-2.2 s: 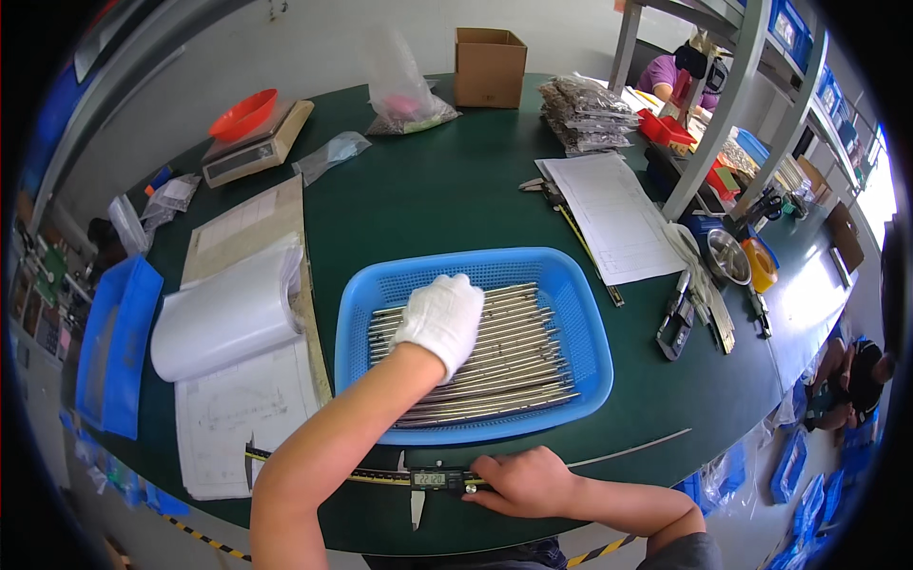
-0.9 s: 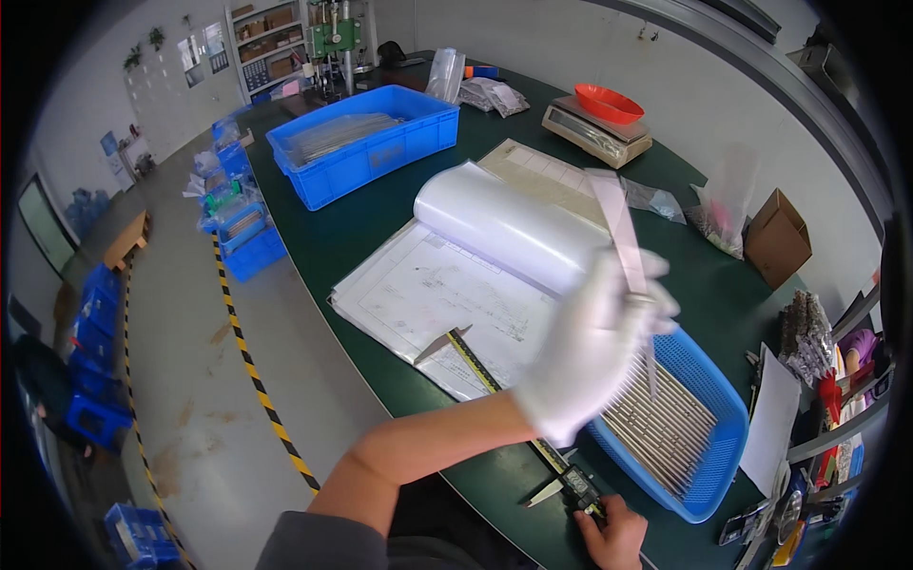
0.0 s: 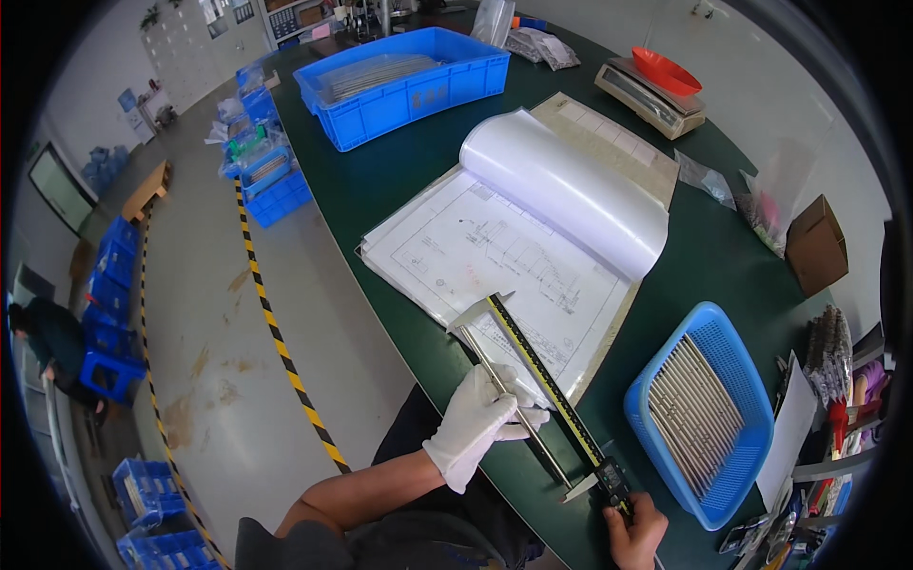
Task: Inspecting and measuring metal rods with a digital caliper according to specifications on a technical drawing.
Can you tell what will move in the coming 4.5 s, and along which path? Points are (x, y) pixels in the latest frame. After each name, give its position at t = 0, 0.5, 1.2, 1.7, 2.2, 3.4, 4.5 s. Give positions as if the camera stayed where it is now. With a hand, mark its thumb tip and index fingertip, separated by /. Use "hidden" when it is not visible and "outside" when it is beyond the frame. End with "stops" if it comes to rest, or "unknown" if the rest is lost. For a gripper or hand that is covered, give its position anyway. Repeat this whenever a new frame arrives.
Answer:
digital caliper with black and yellow scale: (609, 476) (610, 474) (609, 479) (599, 479) (597, 481) (576, 464) (575, 460)
shiny metal rod: (515, 408) (515, 408) (515, 410) (509, 412) (510, 413) (731, 441) hidden
left hand: (518, 398)/(514, 376) (515, 399)/(514, 375) (522, 399)/(519, 385) (508, 390)/(505, 376) (509, 392)/(508, 376) (723, 446)/(740, 446) (720, 363)/(726, 357)
right hand: (610, 509)/(623, 501) (610, 508)/(624, 501) (605, 516)/(625, 510) (598, 517)/(619, 508) (596, 515)/(619, 511) (579, 503)/(596, 498) (577, 503)/(598, 499)

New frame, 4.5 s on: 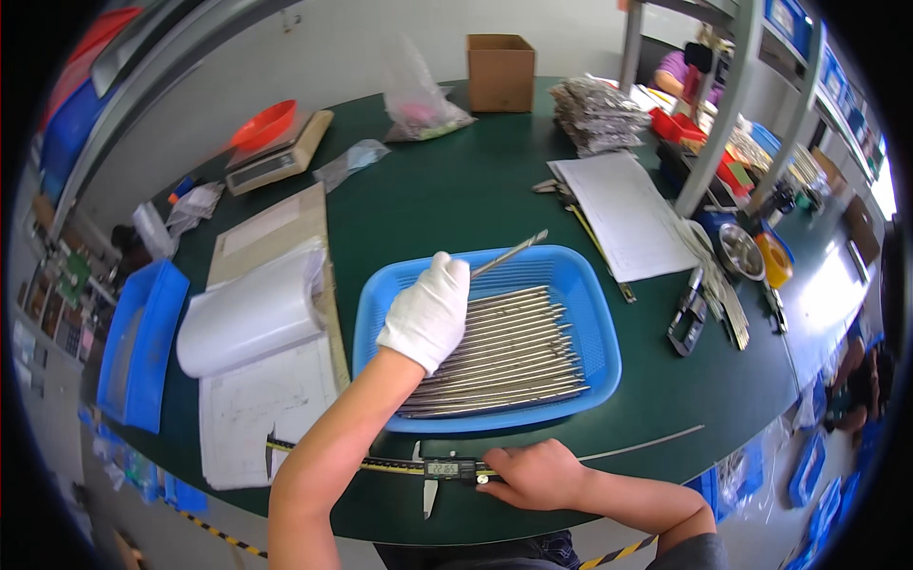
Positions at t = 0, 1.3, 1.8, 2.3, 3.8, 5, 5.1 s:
digital caliper with black and yellow scale: (441, 469) (487, 444) (487, 445) (487, 444) (478, 459) (440, 475) (439, 474)
shiny metal rod: (465, 278) (350, 484) (354, 483) (355, 482) (349, 494) (497, 344) (498, 352)
left hand: (453, 285)/(454, 275) (342, 475)/(342, 468) (349, 477)/(345, 468) (347, 478)/(343, 469) (327, 485)/(330, 474) (480, 359)/(490, 340) (487, 366)/(495, 353)
right hand: (483, 490)/(503, 466) (517, 466)/(522, 446) (517, 465)/(520, 447) (518, 465)/(522, 448) (504, 483)/(526, 461) (480, 493)/(501, 471) (479, 492)/(500, 470)

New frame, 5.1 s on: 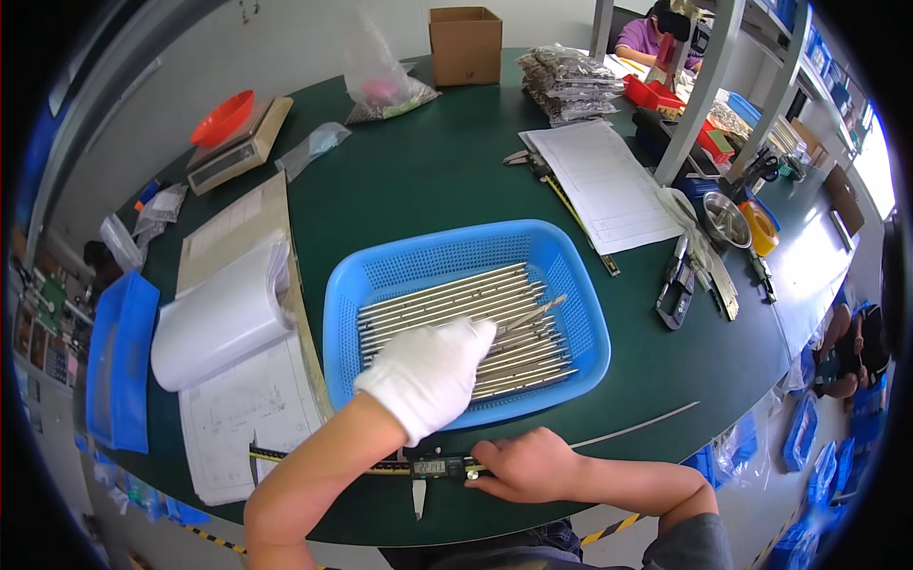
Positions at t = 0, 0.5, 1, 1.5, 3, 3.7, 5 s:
digital caliper with black and yellow scale: (428, 467) (427, 465) (434, 461) (459, 445) (472, 437) (477, 436) (457, 459)
shiny metal rod: hidden hidden (447, 267) (230, 485) (345, 486) (339, 494) (339, 501)
left hand: (468, 354)/(475, 338) (443, 281)/(440, 284) (437, 277)/(438, 272) (220, 480)/(213, 465) (334, 480)/(332, 471) (328, 487)/(326, 479) (312, 496)/(316, 481)
right hand: (472, 484)/(491, 459) (471, 483)/(490, 458) (475, 482)/(492, 456) (496, 468)/(504, 438) (502, 453)/(499, 430) (507, 458)/(510, 433) (489, 486)/(502, 447)

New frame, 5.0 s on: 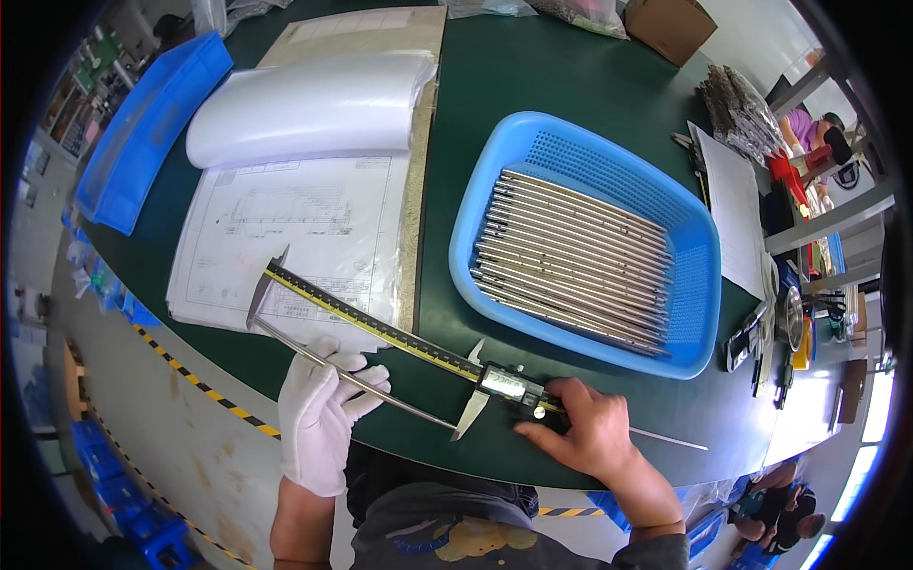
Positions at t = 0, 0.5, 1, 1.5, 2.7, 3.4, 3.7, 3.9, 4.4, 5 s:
digital caliper with black and yellow scale: (502, 383) (498, 385) (486, 382) (474, 382) (494, 379) (529, 367) (529, 368) (529, 366) (525, 370) (522, 375)
shiny metal rod: (352, 380) (349, 382) (335, 389) (608, 280) hidden hidden hidden hidden hidden hidden
shiny metal rod: hidden hidden hidden hidden (327, 77) (369, 378) (367, 371) (366, 370) (363, 373) (355, 374)
left hand: (324, 364)/(331, 344) (321, 368)/(328, 347) (303, 362)/(306, 332) (598, 282)/(605, 275) (415, 123)/(410, 80) (370, 378)/(372, 361) (368, 367)/(371, 354) (368, 366)/(368, 352) (368, 368)/(367, 355) (355, 368)/(355, 355)
right hand: (521, 427)/(554, 392) (517, 433)/(550, 394) (523, 418)/(542, 389) (506, 419)/(531, 398) (522, 417)/(542, 387) (550, 404)/(561, 374) (551, 402)/(561, 375) (551, 402)/(561, 375) (550, 405)/(560, 380) (543, 415)/(563, 388)

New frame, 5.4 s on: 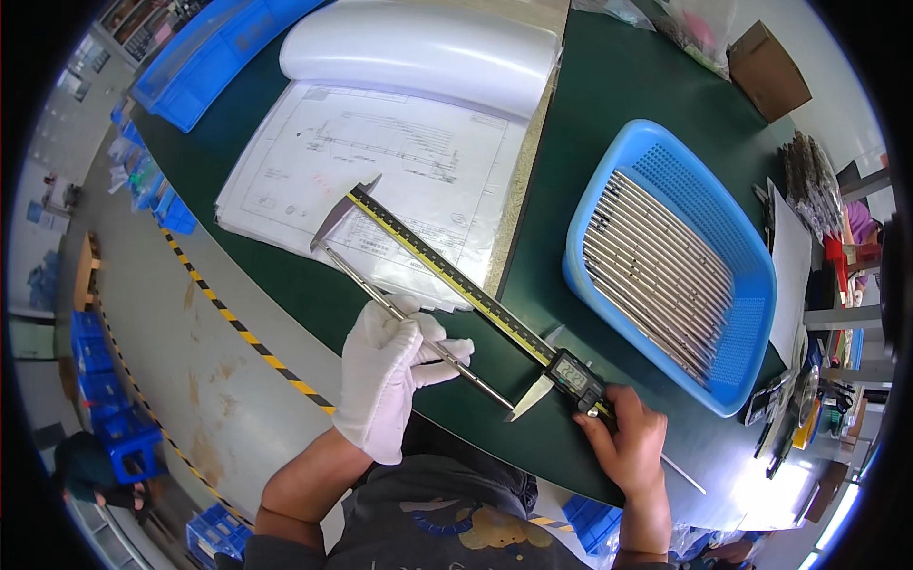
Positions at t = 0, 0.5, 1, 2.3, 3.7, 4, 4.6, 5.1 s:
digital caliper with black and yellow scale: (569, 373) (562, 376) (556, 378) (542, 368) (557, 364) (574, 364) (585, 366) (586, 365)
shiny metal rod: (419, 335) (418, 336) (416, 341) (668, 295) hidden hidden hidden hidden
shiny metal rod: hidden hidden hidden hidden (752, 175) (346, 281) (433, 327) (429, 318)
left hand: (412, 320)/(418, 311) (412, 320)/(417, 304) (407, 322)/(409, 305) (662, 297)/(668, 293) (738, 186)/(738, 172) (347, 256)/(350, 244) (418, 304)/(428, 300) (418, 299)/(426, 291)
right hand: (576, 419)/(606, 397) (568, 419)/(599, 403) (559, 427)/(599, 403) (560, 412)/(586, 392) (566, 407)/(594, 389) (581, 408)/(605, 389) (596, 407)/(611, 386) (596, 405)/(611, 384)

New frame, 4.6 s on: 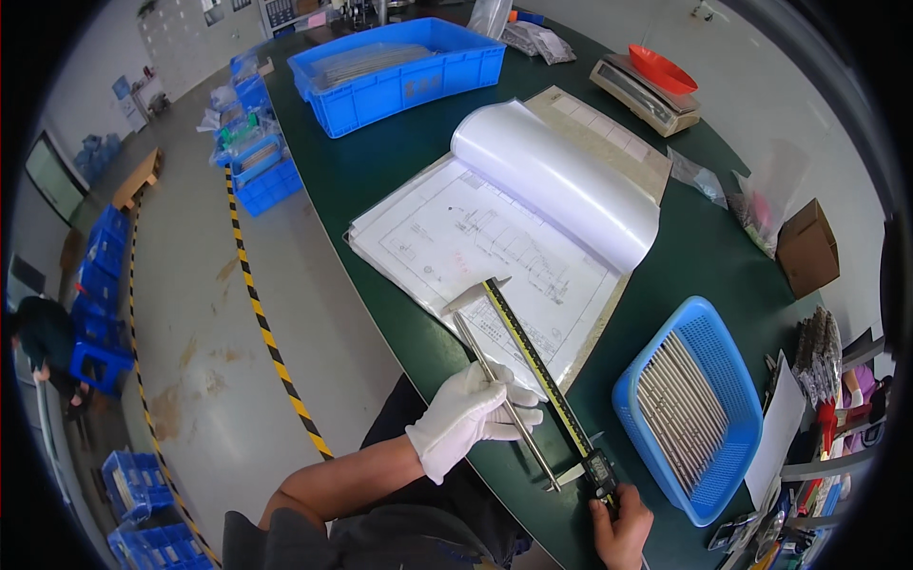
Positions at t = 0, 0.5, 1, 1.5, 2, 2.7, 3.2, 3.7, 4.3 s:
digital caliper with black and yellow scale: (598, 469) (598, 468) (598, 471) (586, 472) (583, 471) (575, 472) (572, 464) (564, 459) (561, 458)
shiny metal rod: (506, 403) (505, 396) (504, 397) (497, 400) (494, 401) (493, 406) (488, 399) (711, 425) hidden
left hand: (503, 382)/(510, 381) (504, 378)/(509, 374) (501, 379)/(510, 378) (488, 378)/(501, 377) (485, 375)/(497, 373) (486, 375)/(493, 368) (481, 372)/(489, 364) (698, 421)/(708, 417) (692, 385)/(685, 379)
right hand: (597, 502)/(613, 489) (597, 501)/(613, 487) (591, 506)/(613, 496) (585, 507)/(609, 499) (581, 507)/(607, 499) (570, 508)/(600, 502) (574, 504)/(599, 497) (565, 499)/(586, 493) (560, 498)/(583, 495)

